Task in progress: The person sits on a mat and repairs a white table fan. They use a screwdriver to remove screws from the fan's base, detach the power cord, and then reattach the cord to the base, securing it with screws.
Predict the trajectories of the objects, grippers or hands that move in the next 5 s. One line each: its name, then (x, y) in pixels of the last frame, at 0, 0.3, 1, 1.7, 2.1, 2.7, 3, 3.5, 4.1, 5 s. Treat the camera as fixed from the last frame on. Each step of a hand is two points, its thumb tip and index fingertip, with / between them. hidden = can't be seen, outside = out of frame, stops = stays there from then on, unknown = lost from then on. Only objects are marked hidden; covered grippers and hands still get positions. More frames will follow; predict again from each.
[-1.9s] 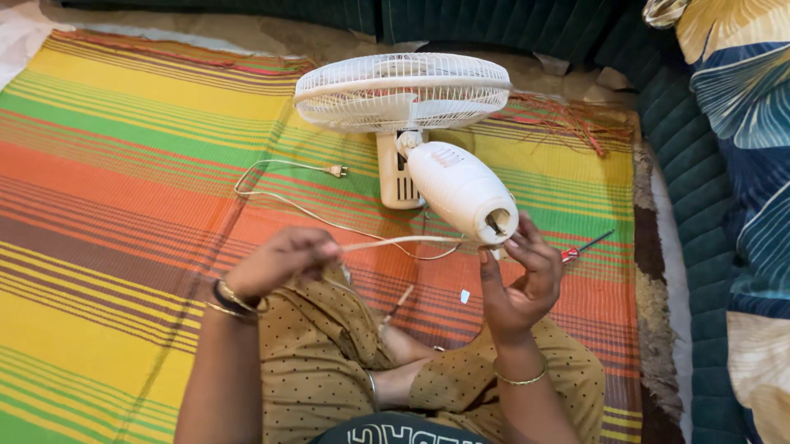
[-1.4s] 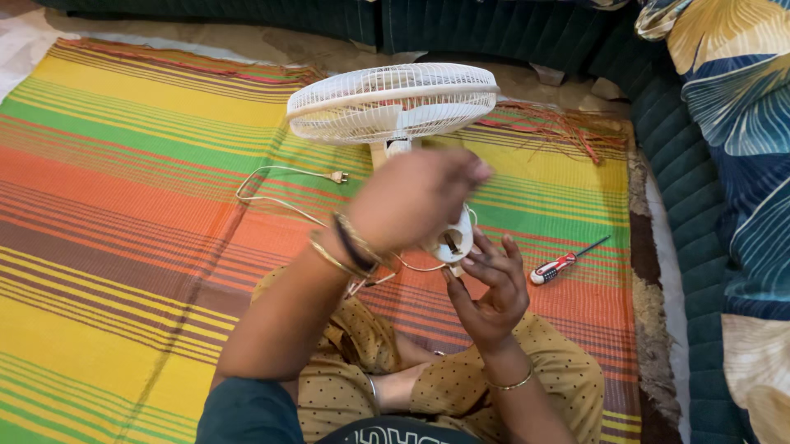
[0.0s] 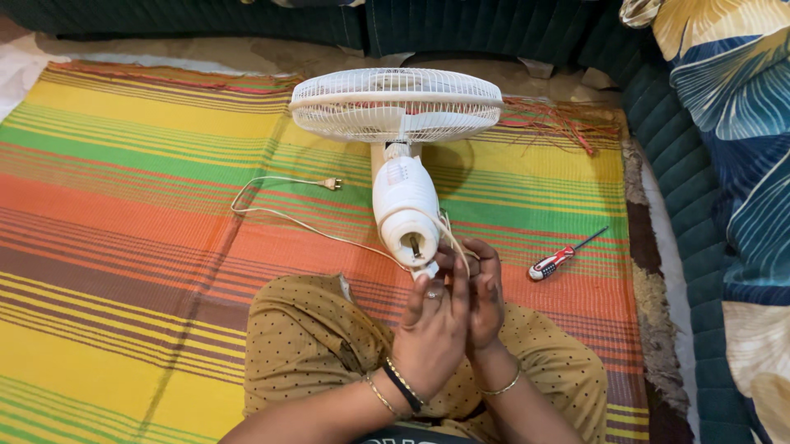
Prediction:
white power cord with plug: (327, 237) (330, 234) (340, 240) (344, 258) (262, 277) (281, 277) (280, 276) (293, 285) (292, 279) (306, 285)
left hand: (454, 310)/(455, 259) (445, 316)/(450, 282) (413, 276)/(417, 272) (327, 187)/(355, 209) (475, 285)/(459, 280) (488, 252)/(478, 241) (514, 252)/(477, 240) (496, 253)/(484, 234) (506, 263)/(493, 250) (441, 277)/(380, 220)
right hand: (489, 277)/(466, 243) (444, 277)/(453, 249) (463, 266)/(476, 233) (423, 283)/(449, 259) (439, 278)/(468, 252) (451, 307)/(467, 264) (510, 272)/(494, 252) (534, 242)/(520, 247) (456, 271)/(443, 265) (403, 288)/(405, 264)

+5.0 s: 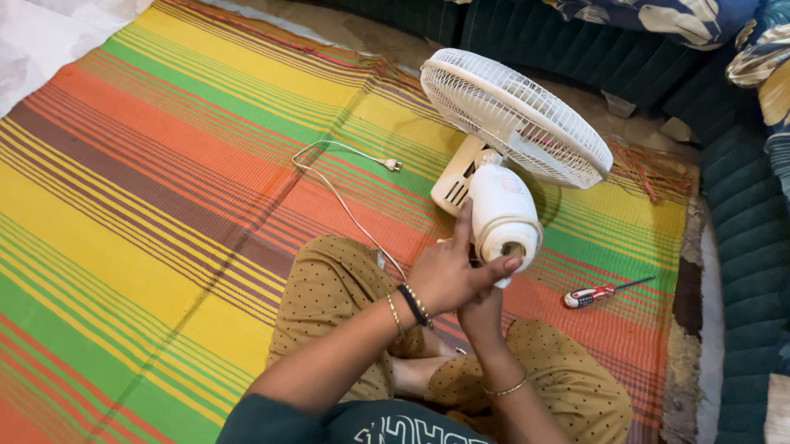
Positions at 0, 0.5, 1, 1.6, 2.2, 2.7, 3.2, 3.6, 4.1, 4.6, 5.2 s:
white table fan: (492, 160) (490, 161) (491, 164) (493, 166) (494, 166) (520, 134) (521, 163) (523, 159) (511, 156) (504, 159) (499, 163)
white power cord with plug: (377, 244) (378, 249) (382, 253) (413, 294) (406, 277) (439, 258) (420, 239) (417, 255) (422, 253) (409, 244) (403, 244)
left hand: (508, 271)/(454, 206) (517, 265)/(463, 199) (512, 288)/(462, 216) (449, 276)/(442, 263) (427, 204)/(410, 196) (567, 208)/(579, 203) (564, 271)/(561, 247) (503, 355)/(541, 312) (498, 331)/(525, 303) (459, 300)/(452, 294) (450, 288)/(450, 286)
right hand: (456, 275)/(463, 254) (479, 284)/(491, 282) (492, 288)/(536, 240) (493, 277)/(539, 254) (489, 283)/(535, 261) (483, 285)/(530, 267) (496, 268)/(531, 238) (477, 269)/(531, 245) (499, 304)/(513, 243) (554, 285)/(533, 278) (513, 287)/(553, 256)

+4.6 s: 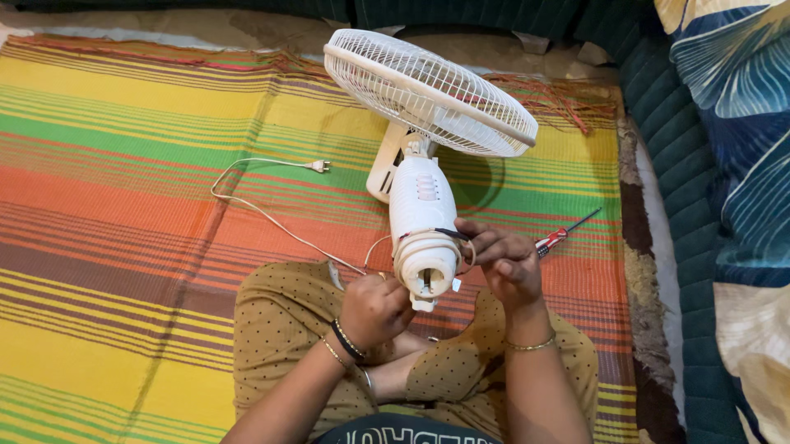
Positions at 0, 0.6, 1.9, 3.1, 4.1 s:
white table fan: (417, 148) (420, 148) (421, 152) (427, 170) (433, 167)
white power cord with plug: (346, 263) (344, 260) (351, 265) (352, 284) (336, 272)
left hand: (415, 302)/(405, 299) (405, 291)/(403, 290) (422, 301)/(421, 297) (365, 252)/(351, 236) (528, 280)/(514, 272)
right hand: (500, 267)/(479, 264) (454, 290)/(487, 244) (483, 273)/(467, 260) (430, 314)/(449, 275) (440, 291)/(452, 255)

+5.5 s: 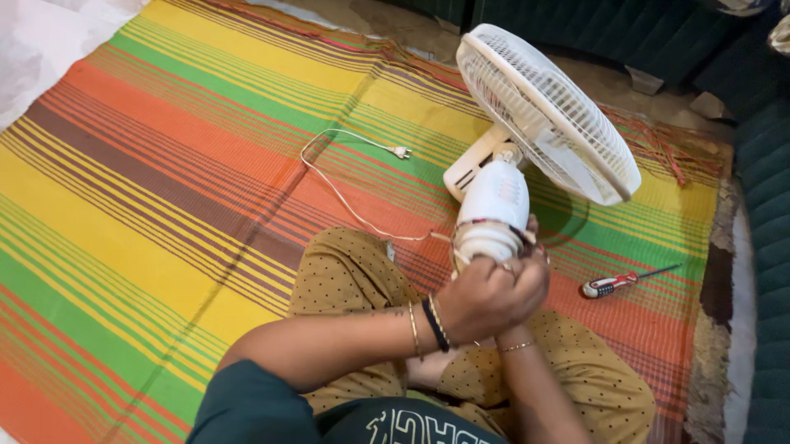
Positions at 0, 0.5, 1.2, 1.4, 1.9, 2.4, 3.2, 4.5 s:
white table fan: (509, 155) (498, 140) (502, 144) (504, 163) (510, 169) (483, 155) (504, 168) (522, 172)
white power cord with plug: (395, 237) (372, 219) (362, 212) (367, 220) (384, 226) (391, 232) (378, 214) (391, 186)
left hand: (529, 284)/(537, 258) (470, 236)/(477, 186) (455, 258)/(458, 221) (460, 297)/(472, 267) (472, 345)/(487, 304) (436, 308)/(441, 298) (413, 247)/(408, 245) (495, 231)/(473, 229)
right hand: (493, 242)/(531, 229) (475, 244)/(516, 216) (493, 237)/(547, 204) (499, 254)/(539, 213) (419, 303)/(416, 286) (432, 292)/(426, 279) (418, 311)/(415, 298) (437, 328)/(472, 276)

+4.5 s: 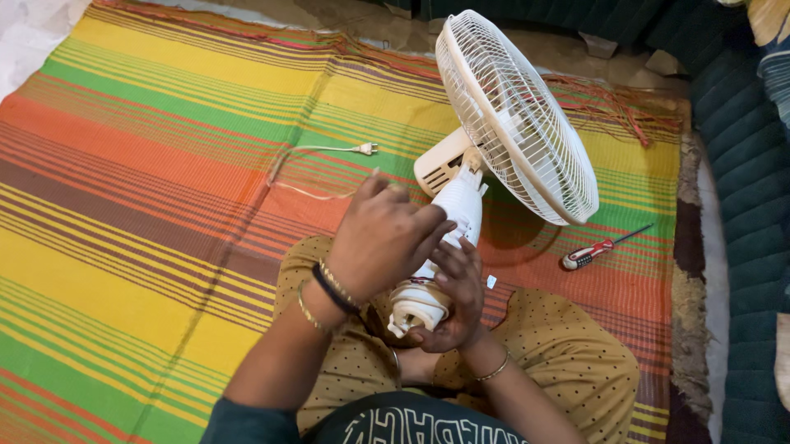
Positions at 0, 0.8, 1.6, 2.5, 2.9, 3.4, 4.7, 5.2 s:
white table fan: (473, 163) (467, 166) (446, 159) (414, 118) (411, 119) (427, 125) (465, 138) (466, 139)
white power cord with plug: (339, 197) (472, 200) (551, 248) (584, 216) (464, 212) (427, 311) (468, 248) (468, 237)
left hand: (451, 228)/(430, 229) (448, 343)/(461, 257) (445, 287)/(437, 258) (307, 96)/(278, 65) (288, 94)/(260, 69) (354, 143)/(317, 106) (449, 276)/(435, 246) (443, 261)/(424, 227)
right hand: (411, 331)/(437, 275) (416, 323)/(433, 265) (674, 336)/(654, 225) (731, 306)/(705, 270) (602, 260)/(589, 257) (460, 281)/(470, 261) (459, 249)/(461, 243) (472, 251)/(480, 228)

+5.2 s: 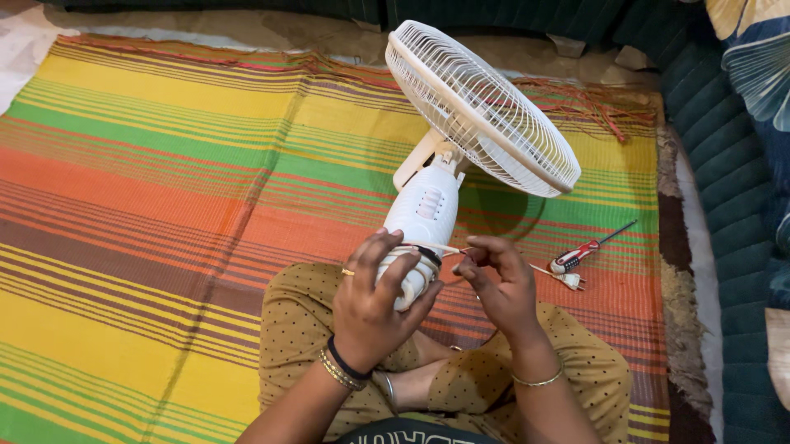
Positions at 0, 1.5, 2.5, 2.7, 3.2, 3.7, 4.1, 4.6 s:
white table fan: (448, 155) (449, 150) (454, 149) (454, 153) (448, 147) (465, 162) (479, 166) (468, 163)
white power cord with plug: (459, 252) (473, 303) (491, 245) (491, 246) (486, 238) (530, 260) (544, 264) (405, 277)
left hand: (436, 283)/(413, 252) (457, 321)/(445, 290) (452, 304)/(363, 232) (438, 317)/(357, 230) (430, 305)/(388, 226) (465, 281)/(469, 239) (471, 270)/(459, 226) (370, 267)/(362, 282)
right hand: (465, 266)/(471, 241) (484, 308)/(484, 307) (418, 297)/(404, 279) (410, 298)/(401, 269) (432, 268)/(435, 249) (436, 279)/(442, 269) (456, 278)/(463, 273) (443, 278)/(456, 281)

